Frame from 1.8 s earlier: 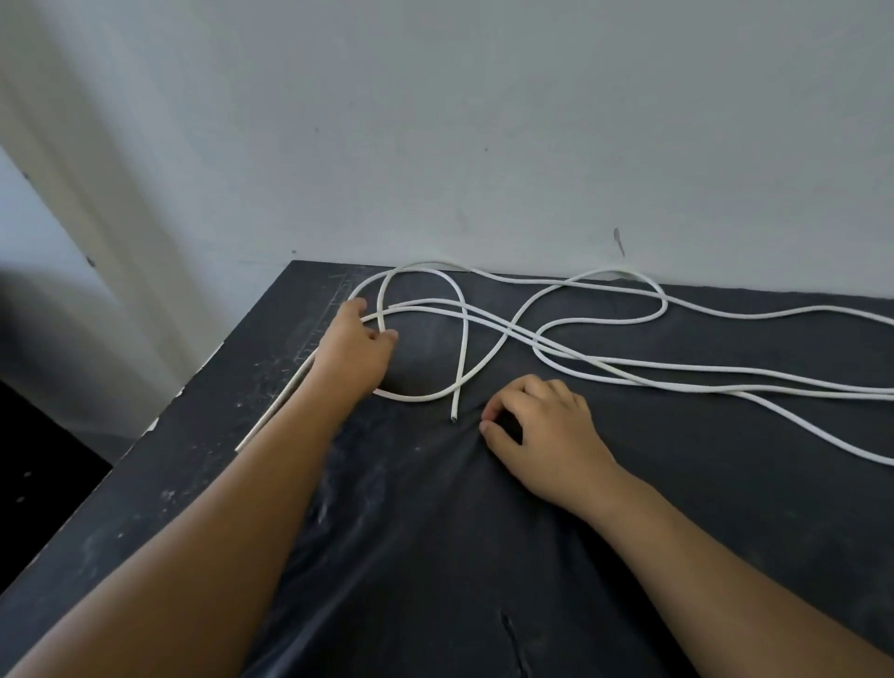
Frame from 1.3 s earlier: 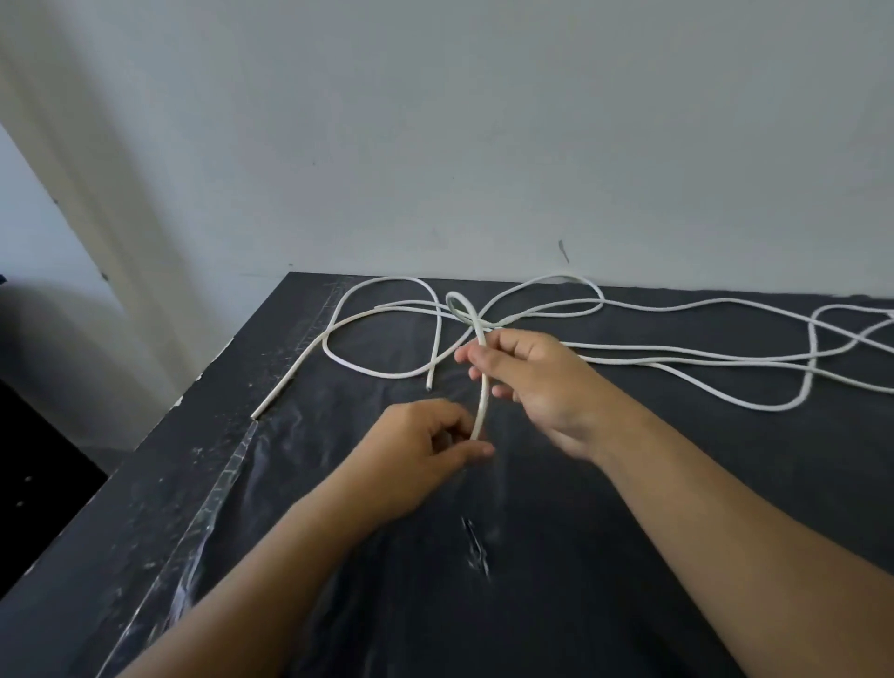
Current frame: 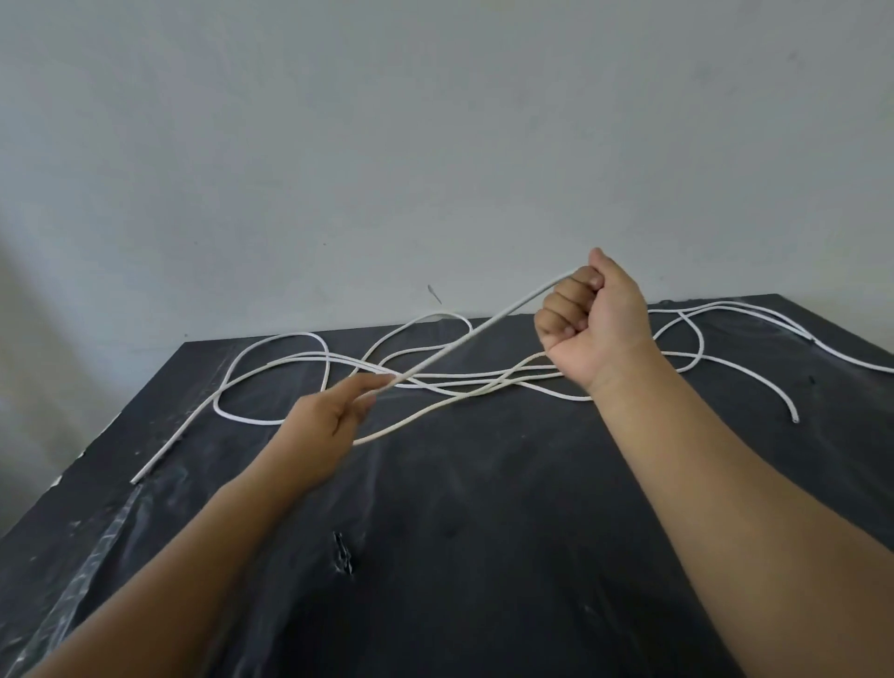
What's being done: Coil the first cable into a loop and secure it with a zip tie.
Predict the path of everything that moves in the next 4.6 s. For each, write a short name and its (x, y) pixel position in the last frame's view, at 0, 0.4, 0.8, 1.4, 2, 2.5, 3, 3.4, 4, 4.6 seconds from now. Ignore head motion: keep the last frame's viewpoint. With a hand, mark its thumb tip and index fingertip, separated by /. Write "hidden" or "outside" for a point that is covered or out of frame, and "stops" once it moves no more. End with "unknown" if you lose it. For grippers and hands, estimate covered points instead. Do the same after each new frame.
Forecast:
off-white cable: (454, 398) (447, 414) (399, 432) (434, 490) (394, 410) (404, 302) (441, 383) (444, 368) (404, 416) (474, 311)
left hand: (370, 393)/(397, 385) (415, 408)/(453, 404) (407, 356)/(413, 359) (415, 342)/(417, 365) (378, 259)/(381, 284) (347, 329)/(356, 332) (397, 380)/(421, 379) (430, 351)/(449, 348) (398, 318)/(396, 333) (363, 356)/(386, 352)
right hand: (584, 257)/(595, 291) (488, 318)/(494, 330) (443, 378)/(450, 433) (451, 350)/(452, 397) (429, 303)/(440, 346) (549, 228)/(563, 254) (534, 258)/(538, 278) (444, 328)/(435, 370) (421, 317)/(423, 368) (543, 253)/(546, 283)

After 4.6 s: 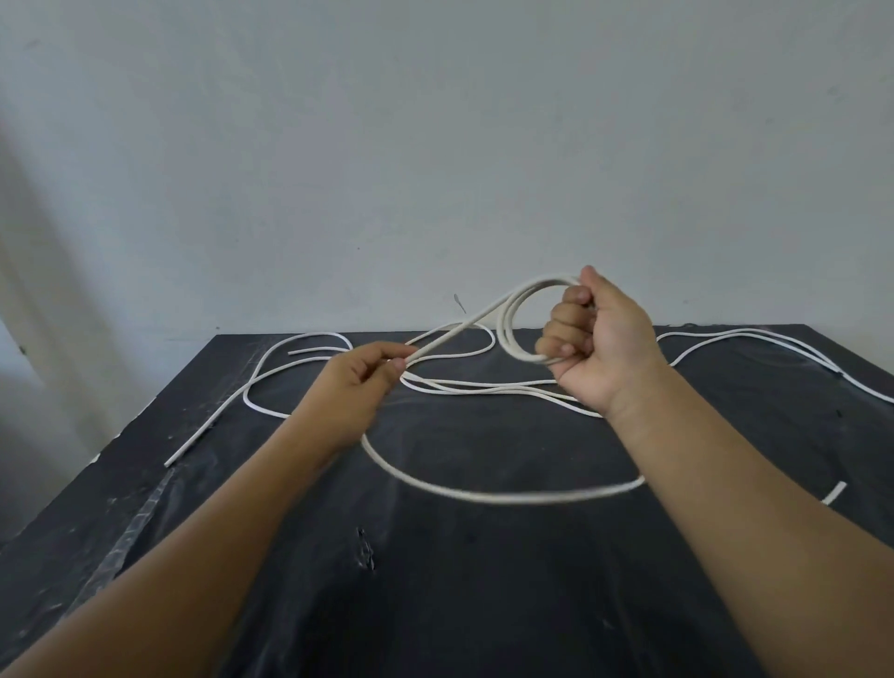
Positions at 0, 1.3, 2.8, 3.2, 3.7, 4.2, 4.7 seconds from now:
off-white cable: (510, 322) (454, 425) (456, 351) (447, 362) (451, 359) (437, 322) (428, 345)
left hand: (399, 359)/(420, 356) (455, 357)/(452, 366) (417, 281)/(443, 319) (408, 297)/(433, 329) (422, 316)/(454, 339) (393, 281)/(417, 305) (389, 290)/(410, 323)
right hand: (581, 270)/(584, 299) (482, 338)/(471, 413) (478, 339)/(467, 358) (485, 324)/(456, 342) (481, 327)/(469, 351) (444, 445)/(422, 471) (532, 385)/(557, 407)

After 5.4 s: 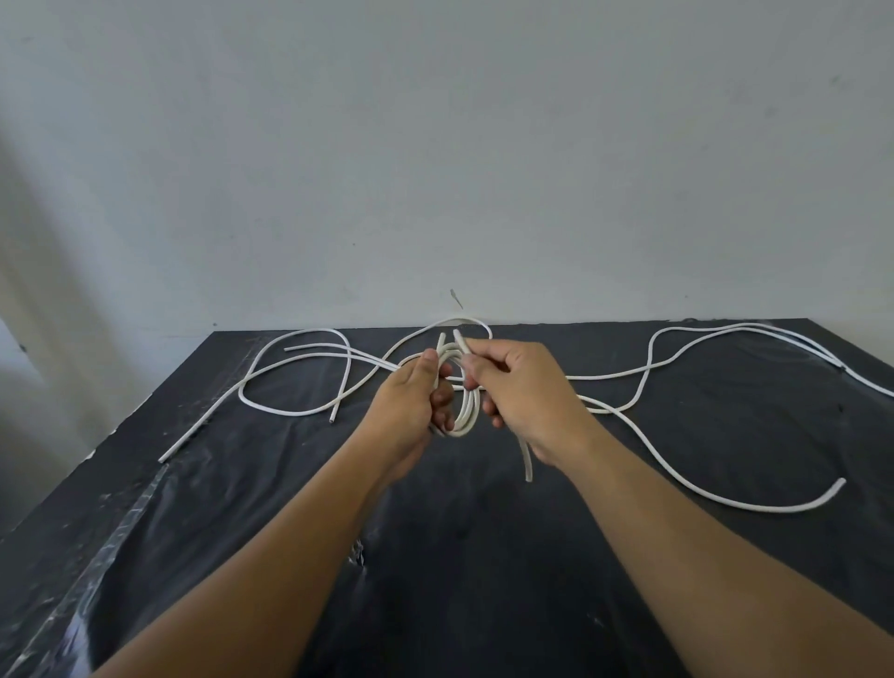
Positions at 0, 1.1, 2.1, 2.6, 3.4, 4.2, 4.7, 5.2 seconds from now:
off-white cable: (457, 390) (456, 354) (522, 377) (577, 469) (788, 518) (697, 453) (604, 420) (562, 454)
white zip tie: hidden hidden hidden outside outside (850, 431) (648, 424) (555, 373)
left hand: (431, 350)/(458, 373) (413, 309)/(435, 335) (480, 340)/(503, 374) (580, 422)/(606, 387) (771, 453)/(770, 473) (660, 397)/(669, 412) (567, 378)/(573, 381) (550, 400)/(559, 372)
right hand: (470, 354)/(455, 341) (476, 426)/(478, 422) (549, 380)/(550, 349) (597, 433)/(574, 402) outside/(891, 472) (859, 468)/(839, 457) (666, 457)/(649, 450) (570, 418)/(553, 405)

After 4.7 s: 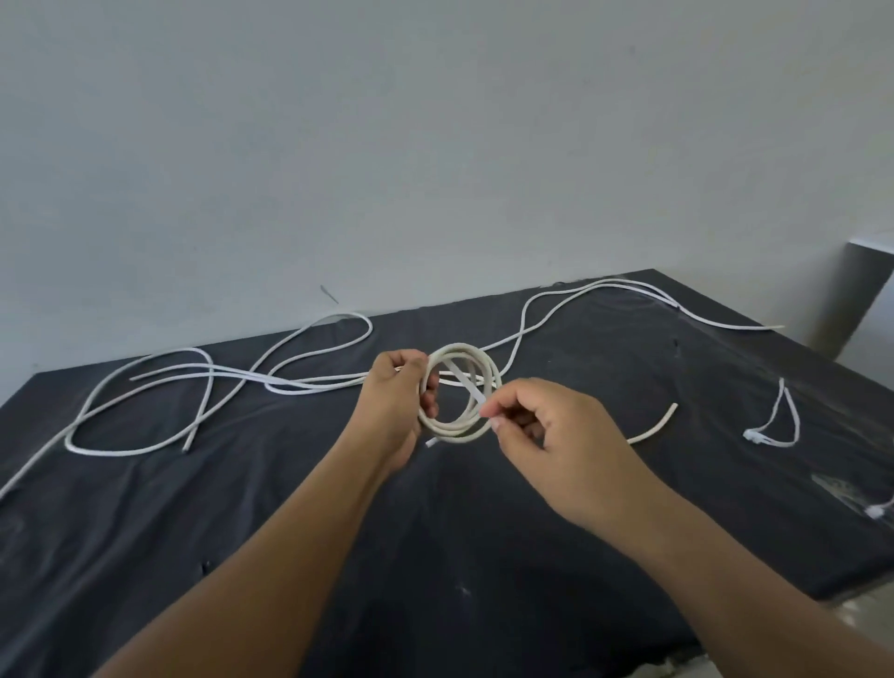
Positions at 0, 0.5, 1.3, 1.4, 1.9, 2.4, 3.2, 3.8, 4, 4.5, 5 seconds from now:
off-white cable: (460, 393) (422, 435) (403, 450) (399, 451) (393, 429) (389, 419) (400, 423) (391, 431) (396, 430) (399, 434) (387, 435)
white zip tie: (472, 391) (389, 356) (392, 393) (388, 408) (379, 382) (351, 385) (370, 383) (368, 397) (372, 401) (375, 403) (365, 409)
left hand: (420, 359)/(426, 361) (403, 384)/(411, 354) (382, 401)/(398, 387) (382, 397)/(397, 391) (360, 387)/(371, 386) (346, 369)/(342, 388) (357, 365)/(364, 379) (349, 371)/(363, 382) (354, 369)/(366, 383) (356, 382)/(365, 394) (345, 388)/(358, 395)
right hand: (494, 419)/(476, 416) (411, 399)/(394, 389) (394, 369)/(375, 366) (397, 371)/(374, 372) (401, 421)/(396, 430) (397, 414)/(390, 407) (411, 407)/(401, 399) (394, 443)/(395, 437) (404, 422)/(411, 394) (416, 410)/(420, 391) (409, 423)/(409, 423)

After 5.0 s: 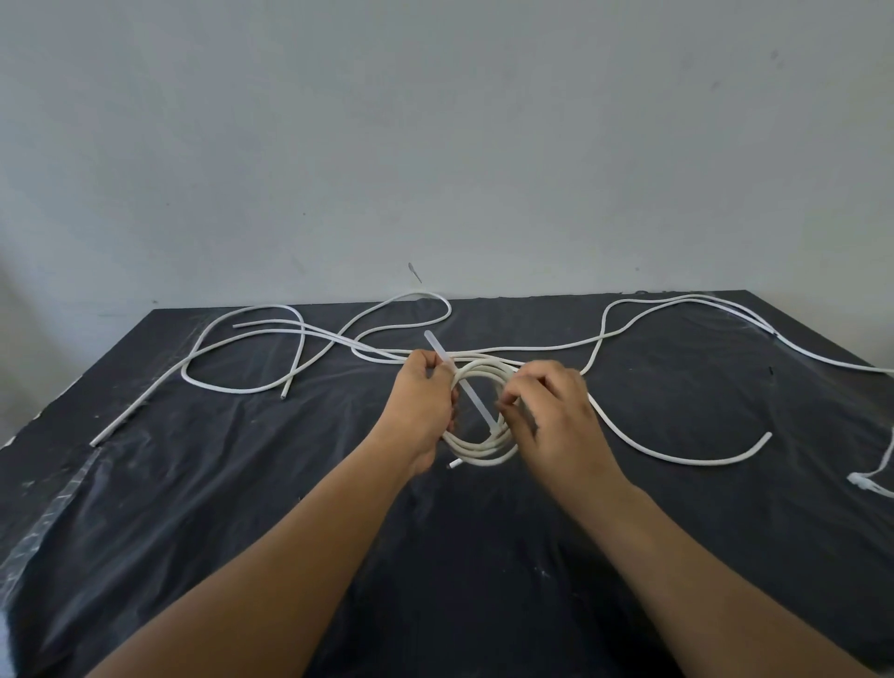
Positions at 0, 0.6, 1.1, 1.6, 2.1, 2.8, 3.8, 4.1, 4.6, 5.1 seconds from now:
off-white cable: (482, 412) (474, 413) (478, 438) (475, 445) (473, 430) (465, 406) (490, 408) (524, 450) (523, 436) (545, 428)
white zip tie: (465, 384) (458, 381) (483, 382) (479, 390) (473, 389) (463, 365) (490, 363) (521, 374) (522, 379) (539, 381)
left hand: (446, 362)/(457, 370) (444, 354)/(452, 365) (463, 383)/(465, 395) (464, 390)/(468, 402) (462, 380)/(468, 392) (447, 357)/(447, 369) (466, 357)/(469, 369) (500, 388)/(503, 405) (499, 376)/(501, 391) (525, 374)/(528, 378)
right hand: (506, 405)/(507, 405) (492, 441)/(476, 435) (488, 374)/(478, 362) (483, 376)/(470, 368) (474, 379)/(473, 380) (473, 351)/(474, 356) (512, 336)/(510, 340) (529, 309)/(523, 314) (539, 326)/(535, 341) (541, 386)/(539, 398)

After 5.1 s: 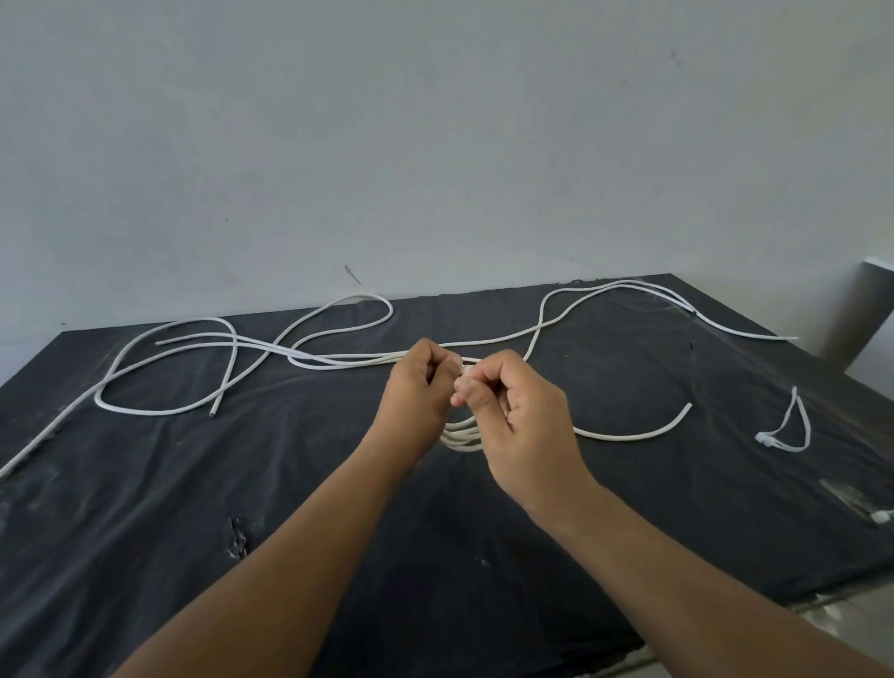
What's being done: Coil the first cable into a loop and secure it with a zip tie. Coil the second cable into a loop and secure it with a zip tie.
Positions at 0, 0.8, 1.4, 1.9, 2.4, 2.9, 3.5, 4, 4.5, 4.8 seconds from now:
off-white cable: (465, 419) (709, 485) (774, 493) hidden hidden hidden hidden hidden hidden hidden
white cable: (398, 356) (398, 356) (398, 356) (398, 356) (398, 356) (233, 313) (220, 284) (258, 335) (268, 448) (304, 439)
white zip tie: (462, 373) (660, 420) (691, 401) hidden hidden hidden hidden hidden hidden hidden
left hand: (455, 368)/(457, 372) (588, 440)/(595, 429) (547, 453)/(551, 426) (268, 437)/(268, 416) (192, 373)/(195, 361) (215, 337)/(229, 343) (187, 294)/(195, 275) (227, 349)/(251, 343) (223, 341)/(235, 328) (285, 357)/(319, 350)
right hand: (462, 378)/(461, 391) (728, 446)/(724, 469) (662, 431)/(652, 424) (351, 437)/(346, 427) (309, 357)/(318, 338) (307, 347)/(309, 345) (224, 338)/(230, 357) (231, 378)/(215, 394) (445, 210)/(436, 236) (424, 217)/(413, 237)

